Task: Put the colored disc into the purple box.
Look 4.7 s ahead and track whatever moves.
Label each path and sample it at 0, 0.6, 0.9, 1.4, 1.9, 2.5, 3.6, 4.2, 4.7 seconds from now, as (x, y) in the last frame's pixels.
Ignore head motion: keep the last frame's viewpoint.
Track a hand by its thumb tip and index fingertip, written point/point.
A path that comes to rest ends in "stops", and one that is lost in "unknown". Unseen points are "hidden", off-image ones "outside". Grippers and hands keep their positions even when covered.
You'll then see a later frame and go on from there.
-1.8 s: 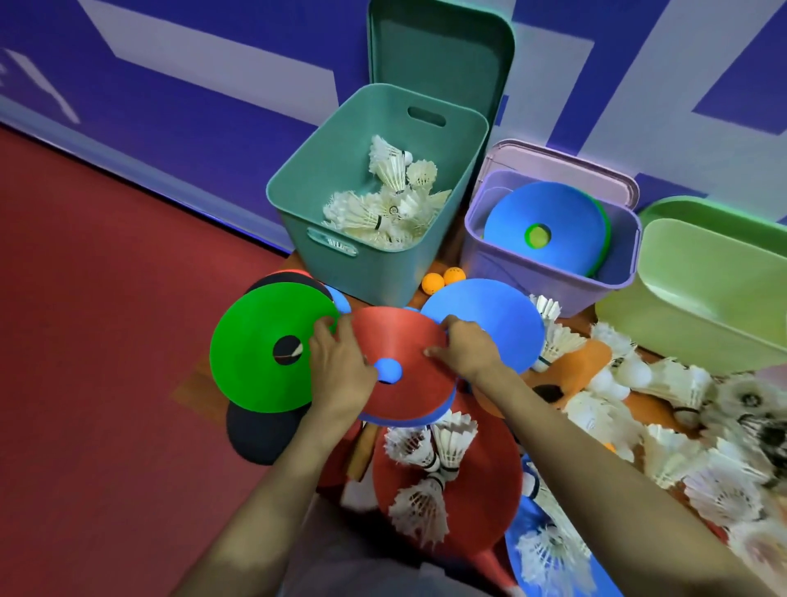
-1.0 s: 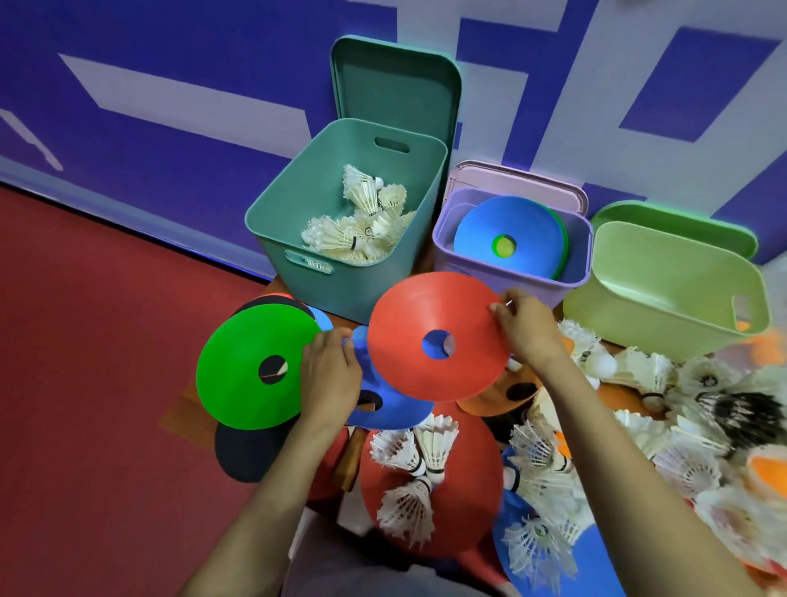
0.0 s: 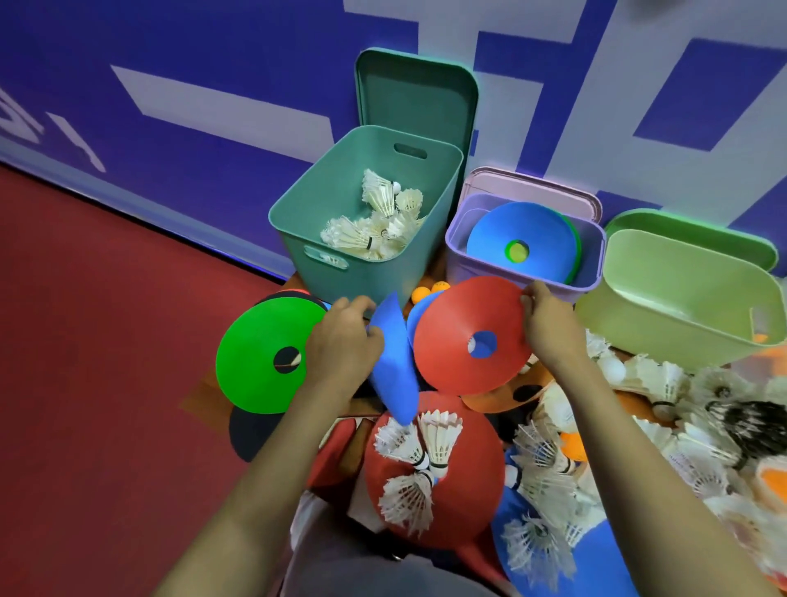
red disc cone: (475, 336) (538, 242) (550, 201) (559, 253) (541, 267) hidden hidden hidden hidden
blue disc cone: (392, 358) (469, 224) (491, 208) (510, 223) (541, 224) (527, 246) stops
orange table tennis ball: (440, 288) (440, 288) (440, 288) (440, 288) hidden hidden hidden hidden (466, 283)
white table tennis ball: (461, 336) (461, 336) (461, 336) (461, 336) (461, 336) (461, 336) (466, 336) (481, 324) (494, 313)
left hand: (370, 325)/(374, 309) (450, 217)/(453, 199) (468, 193)/(474, 178) (484, 176)/(496, 158) (492, 221)/(490, 179) (469, 261)/(481, 245) (451, 294)/(436, 282) (460, 302)/(445, 285) (466, 295)/(475, 264)
right hand: (527, 294)/(528, 298) (609, 219)/(610, 216) (604, 214)/(607, 201) (580, 215)/(576, 195) (616, 205)/(606, 190) (530, 253)/(532, 242) (463, 333)/(467, 323) (458, 343)/(469, 330) (491, 320)/(498, 305)

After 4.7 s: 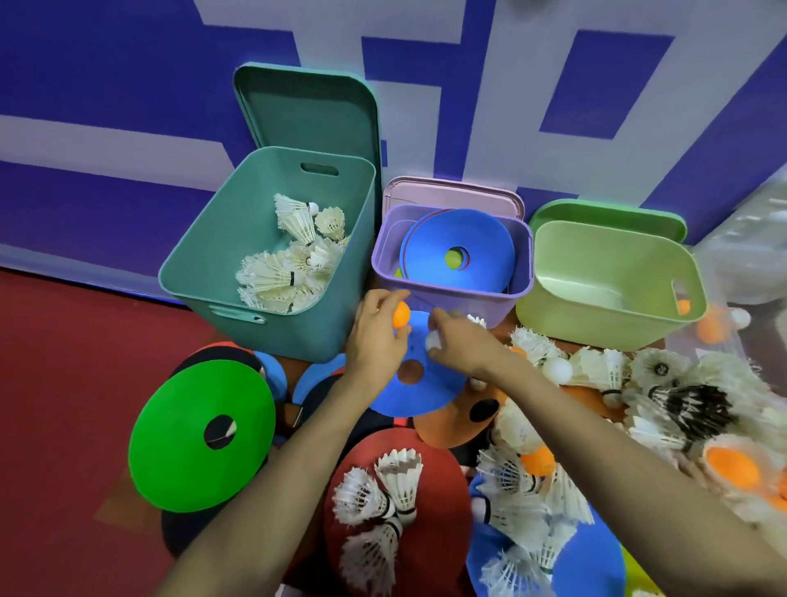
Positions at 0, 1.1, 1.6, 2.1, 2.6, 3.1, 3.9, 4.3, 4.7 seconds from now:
blue disc cone: (413, 368) (413, 368) (413, 368) (413, 368) (413, 368) (409, 370) (353, 367) (262, 395) (244, 390)
orange table tennis ball: (400, 314) (779, 306) hidden hidden hidden hidden hidden hidden hidden
left hand: (402, 325)/(405, 291) (755, 312)/(755, 285) (641, 311)/(648, 297) (418, 368)/(417, 356) (375, 368)/(371, 346) (362, 381)/(348, 372) (289, 371)/(306, 362) (181, 486)/(138, 466) (156, 470)/(154, 468)
right hand: (432, 346)/(437, 327) (756, 342)/(749, 339) (722, 324)/(726, 309) (453, 356)/(451, 332) (369, 319)/(370, 306) (398, 356)/(377, 324) (379, 316)/(373, 310) (281, 336)/(282, 328) (263, 330)/(267, 323)

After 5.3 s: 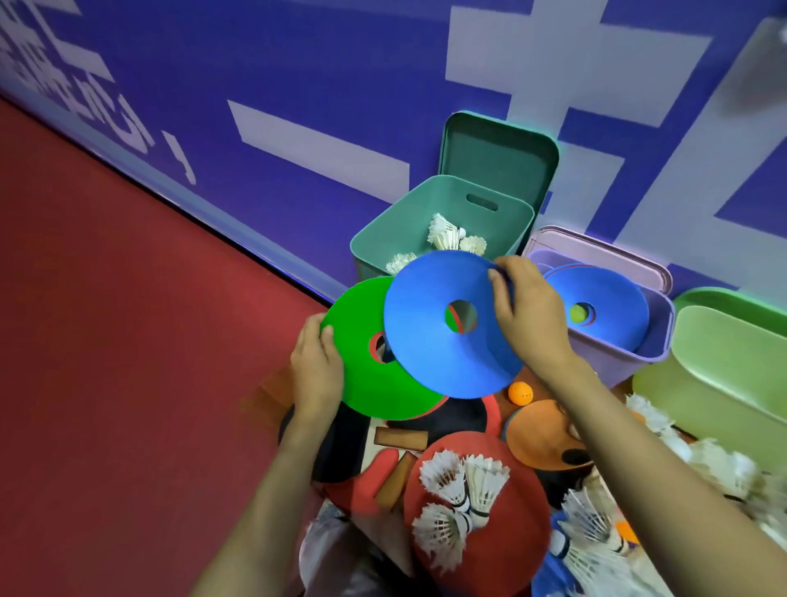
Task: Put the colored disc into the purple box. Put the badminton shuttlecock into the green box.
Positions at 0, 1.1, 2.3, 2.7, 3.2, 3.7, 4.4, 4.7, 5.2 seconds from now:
blue disc cone: (456, 322) (622, 269) (580, 303) (590, 305) stops
green disc cone: (379, 348) (548, 257) (557, 259) (538, 280) stops
white feather shuttlecock: (445, 478) (445, 478) (445, 478) (445, 478) (445, 478) (455, 472) (449, 238) (416, 255) hidden
white feather shuttlecock: (484, 485) (484, 485) (484, 485) (484, 485) (484, 485) (481, 485) (512, 237) (463, 243) (449, 267)
left hand: (325, 326)/(330, 320) (518, 253)/(527, 233) (539, 285)/(537, 252) (560, 342)/(562, 329) (489, 444)/(483, 427) (457, 464)/(441, 460) (447, 249)/(439, 244) (422, 270)/(419, 265) (433, 275)/(430, 261)
right hand: (494, 270)/(493, 272) (691, 286)/(700, 285) (631, 312)/(645, 287) (620, 346)/(625, 329) (524, 449)/(524, 437) (502, 463)/(488, 455) (526, 241)/(522, 237) (480, 238)/(474, 233) (467, 266)/(456, 257)

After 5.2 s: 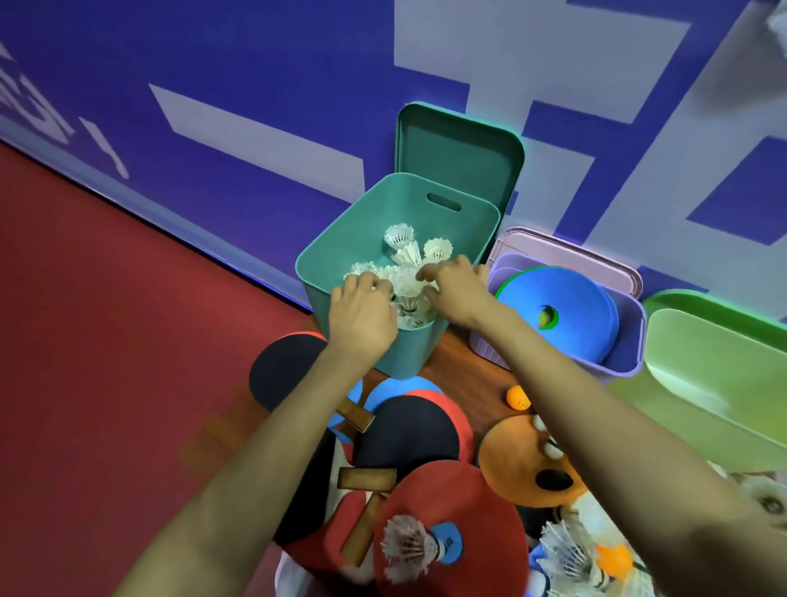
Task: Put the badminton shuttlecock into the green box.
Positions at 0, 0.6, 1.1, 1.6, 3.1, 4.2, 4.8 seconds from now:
white feather shuttlecock: (411, 547) (411, 547) (455, 539) (539, 515) outside (430, 239) (399, 241)
white feather shuttlecock: (569, 553) hidden hidden (586, 531) outside (492, 235) (433, 230)
left hand: (391, 300)/(388, 282) (405, 511)/(416, 480) (454, 510)/(452, 503) (541, 492)/(538, 486) outside (416, 227)/(416, 229) (371, 227)/(382, 216)
right hand: (429, 285)/(417, 274) (432, 505)/(430, 486) (522, 515)/(524, 485) (601, 521)/(604, 517) outside (497, 230)/(497, 238) (432, 215)/(437, 222)

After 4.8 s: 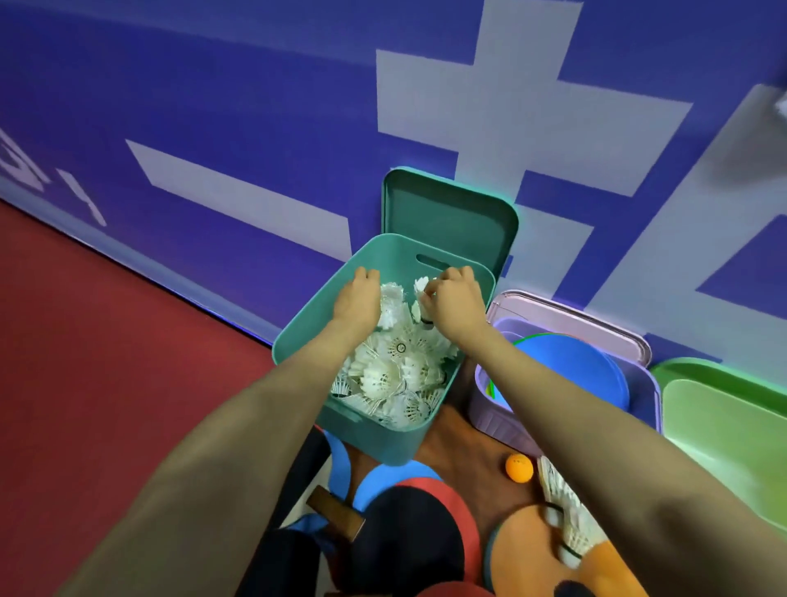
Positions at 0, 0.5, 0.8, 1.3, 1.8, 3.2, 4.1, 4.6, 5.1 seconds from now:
white feather shuttlecock: (424, 299) (418, 301) (439, 353) hidden hidden hidden hidden hidden hidden
white feather shuttlecock: (553, 486) (553, 486) (553, 486) (553, 486) (553, 486) (612, 445) (375, 318) hidden hidden
white feather shuttlecock: (580, 531) (580, 531) (580, 531) (580, 531) (577, 530) (676, 480) (438, 303) (443, 346) hidden
left hand: (358, 297)/(370, 284) (373, 315)/(379, 304) (413, 343)/(412, 318) (509, 582)/(513, 550) outside/(521, 584) (627, 468)/(617, 467) (367, 333)/(375, 339) (397, 347)/(391, 328) (551, 508)/(549, 485)
right hand: (424, 285)/(429, 289) (434, 306)/(426, 296) (462, 339)/(459, 321) (584, 596)/(583, 556) (584, 563)/(592, 494) (709, 511)/(706, 502) (454, 309)/(448, 306) (454, 338)/(447, 321) (635, 540)/(626, 511)

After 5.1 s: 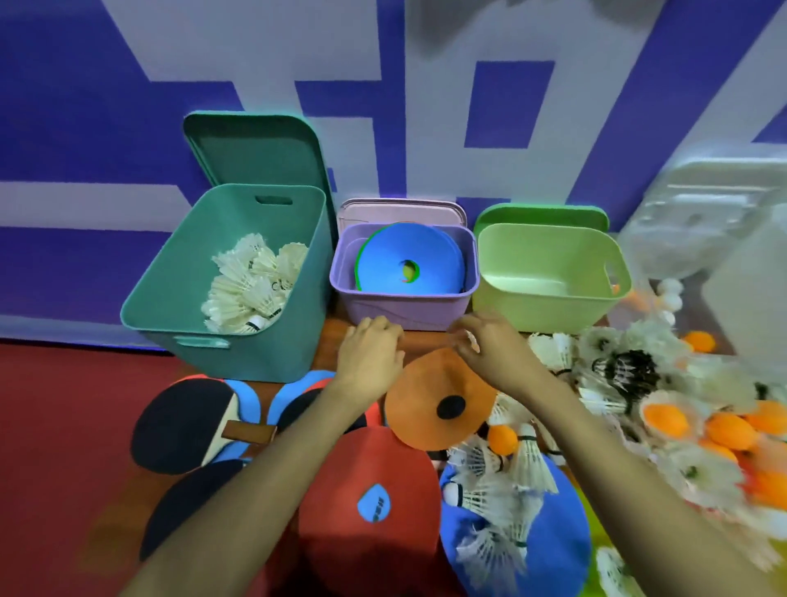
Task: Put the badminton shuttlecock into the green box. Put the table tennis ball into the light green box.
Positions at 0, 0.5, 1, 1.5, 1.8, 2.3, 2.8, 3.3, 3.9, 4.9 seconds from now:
orange table tennis ball: (394, 349) (401, 360) (404, 354) (492, 332) (568, 308) (647, 298) (666, 299) (670, 287) (670, 287) hidden
orange table tennis ball: (502, 439) (501, 439) (498, 442) (573, 337) (661, 289) (675, 319) hidden hidden hidden hidden
white feather shuttlecock: hidden hidden hidden hidden hidden hidden hidden (610, 356) (554, 309) (206, 292)
white feather shuttlecock: hidden hidden hidden hidden hidden (658, 343) (658, 343) (655, 341) (584, 310) (254, 233)
left hand: (399, 344)/(399, 331) (393, 367)/(413, 343) (401, 361)/(419, 346) (509, 336)/(511, 309) (593, 317)/(596, 289) (667, 302)/(681, 278) (687, 307)/(683, 279) (656, 344)/(649, 321) (539, 304)/(553, 293) (189, 288)/(200, 278)
right hand: (455, 338)/(450, 324) (509, 441)/(501, 412) (505, 434)/(494, 413) (563, 353)/(571, 314) (651, 303)/(660, 270) (683, 314)/(693, 300) (698, 315)/(692, 310) (684, 339)/(682, 328) (578, 332)/(579, 280) (256, 256)/(241, 213)

